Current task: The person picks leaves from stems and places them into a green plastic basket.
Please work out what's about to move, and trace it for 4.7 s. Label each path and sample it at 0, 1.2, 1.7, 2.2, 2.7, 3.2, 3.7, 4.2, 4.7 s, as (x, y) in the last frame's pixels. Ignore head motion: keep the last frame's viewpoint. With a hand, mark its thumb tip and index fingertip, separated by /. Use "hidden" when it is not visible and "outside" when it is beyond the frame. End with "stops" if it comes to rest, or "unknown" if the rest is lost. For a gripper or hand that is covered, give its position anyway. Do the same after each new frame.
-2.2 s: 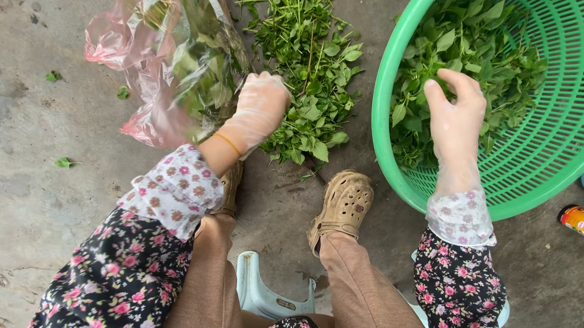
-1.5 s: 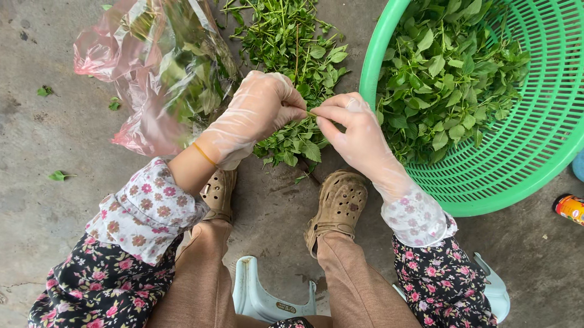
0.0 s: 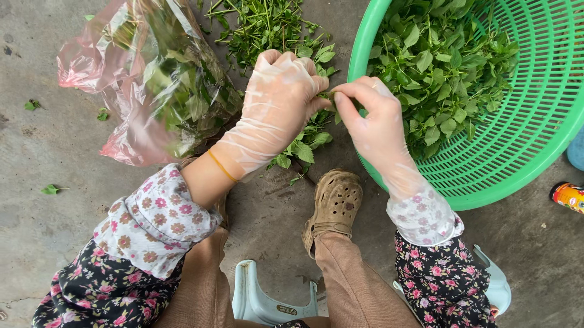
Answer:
green leafy sprig: hidden (306, 98) (319, 98) hidden hidden hidden hidden hidden hidden
green leafy sprig: hidden hidden hidden hidden hidden (285, 123) (303, 96) (309, 70) (314, 74)
left hand: (327, 107)/(323, 87) (266, 123)/(267, 123) (289, 115)/(291, 111) (248, 131)/(249, 132) (248, 128)/(249, 130) (262, 137)/(263, 118) (266, 130)/(266, 122) (288, 117)/(285, 117) (286, 122)/(280, 120)
right hand: (339, 98)/(339, 92) (377, 84)/(376, 71) (341, 94)/(339, 90) (428, 61)/(430, 50) (375, 81)/(375, 72) (361, 88)/(361, 77) (337, 100)/(335, 88) (301, 114)/(299, 107) (327, 92)/(325, 83)

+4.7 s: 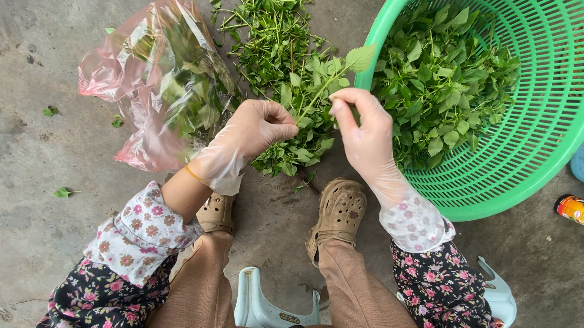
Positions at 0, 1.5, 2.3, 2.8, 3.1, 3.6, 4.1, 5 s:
green leafy sprig: hidden hidden hidden hidden (303, 138) (309, 133) (312, 128) (324, 111)
left hand: (296, 132)/(290, 129) (277, 116)/(279, 107) (280, 83)/(273, 54) (275, 140)/(276, 138) (290, 149)/(286, 142) (294, 133)/(291, 127) (304, 134)/(301, 128) (306, 116)/(306, 112)
right hand: (336, 104)/(335, 96) (418, 82)/(432, 62) (441, 72)/(435, 68) (395, 114)/(410, 92) (320, 131)/(316, 120) (320, 136)/(320, 131) (316, 137)/(319, 130) (325, 118)/(322, 117)

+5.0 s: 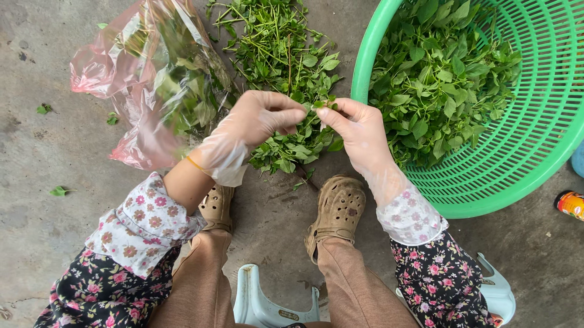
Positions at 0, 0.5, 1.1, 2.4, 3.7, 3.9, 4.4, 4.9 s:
left hand: (301, 112)/(301, 108) (308, 126)/(302, 120) (282, 108)/(284, 109) (270, 117)/(270, 110) (297, 133)/(300, 103) (294, 147)/(295, 126) (288, 117)/(296, 87) (316, 128)/(306, 114)
right hand: (320, 114)/(318, 113) (323, 126)/(329, 121) (361, 106)/(364, 91) (364, 100)/(370, 87) (319, 122)/(314, 115) (333, 114)/(327, 104) (333, 110)/(327, 99) (322, 111)/(317, 99)

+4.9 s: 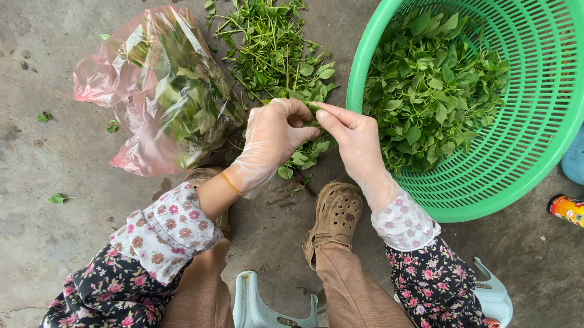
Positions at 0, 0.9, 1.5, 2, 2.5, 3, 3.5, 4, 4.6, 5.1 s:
green leafy sprig: (310, 111) (310, 93) (329, 115) (420, 65) hidden hidden hidden hidden hidden hidden
green leafy sprig: hidden hidden hidden hidden (302, 140) (423, 63) hidden hidden hidden hidden
green leafy sprig: hidden hidden hidden hidden hidden hidden (301, 141) (290, 136) (291, 127) (309, 129)
left hand: (316, 133)/(306, 119) (304, 109)/(300, 108) (295, 80)/(303, 74) (274, 146)/(266, 126) (298, 129)/(292, 129) (266, 116)/(271, 112) (262, 139)/(273, 127) (269, 125)/(256, 124) (279, 144)/(273, 137) (298, 132)/(292, 122)
right hand: (321, 116)/(316, 104) (323, 115)/(318, 109) (344, 112)/(330, 112) (422, 83)/(421, 74) (305, 139)/(301, 122) (439, 80)/(452, 56) (346, 111)/(346, 98) (305, 144)/(304, 133) (309, 131)/(303, 121) (315, 121)/(310, 120)

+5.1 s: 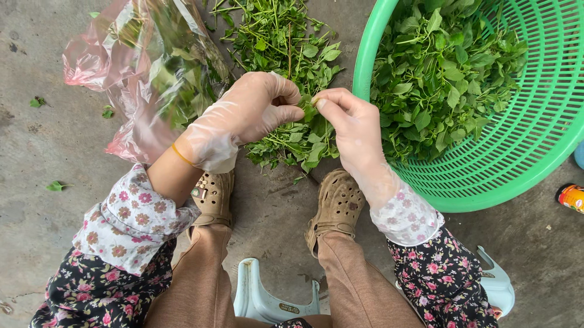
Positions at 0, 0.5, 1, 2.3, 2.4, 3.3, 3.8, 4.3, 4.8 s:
green leafy sprig: (311, 114) (364, 105) hidden hidden hidden hidden hidden hidden hidden
green leafy sprig: hidden hidden hidden (317, 115) (316, 109) (409, 86) hidden hidden hidden
green leafy sprig: hidden hidden hidden hidden hidden hidden hidden (303, 113) (328, 99)
left hand: (300, 117)/(293, 106) (256, 89)/(247, 48) (270, 126)/(264, 120) (271, 122)/(269, 114) (273, 116)/(270, 108) (307, 109)/(304, 107) (255, 126)/(255, 126) (257, 128)/(262, 114) (275, 117)/(278, 107)
right hand: (318, 105)/(313, 103) (386, 75)/(372, 70) (394, 76)/(391, 64) (358, 85)/(358, 73) (348, 92)/(347, 81) (436, 48)/(436, 41) (390, 67)/(387, 56) (340, 110)/(337, 101) (371, 76)/(369, 76)

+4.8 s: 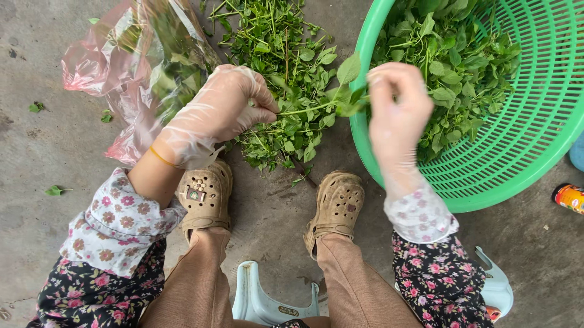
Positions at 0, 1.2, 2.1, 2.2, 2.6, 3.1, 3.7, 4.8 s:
green leafy sprig: (324, 103) (297, 111) (295, 97) (304, 97) (422, 64) hidden hidden hidden
left hand: (272, 122)/(275, 111) (284, 111)/(271, 92) (287, 100)/(280, 97) (293, 95)/(283, 95) (267, 87)/(275, 74) (252, 124)/(250, 121) (286, 129)/(285, 120) (260, 80)/(263, 74)
right hand: (366, 80)/(365, 80) (311, 114)/(311, 108) (306, 106)/(302, 95) (311, 103)/(309, 97) (424, 64)/(435, 47) (361, 89)/(359, 78) (302, 130)/(299, 122) (385, 78)/(386, 61)

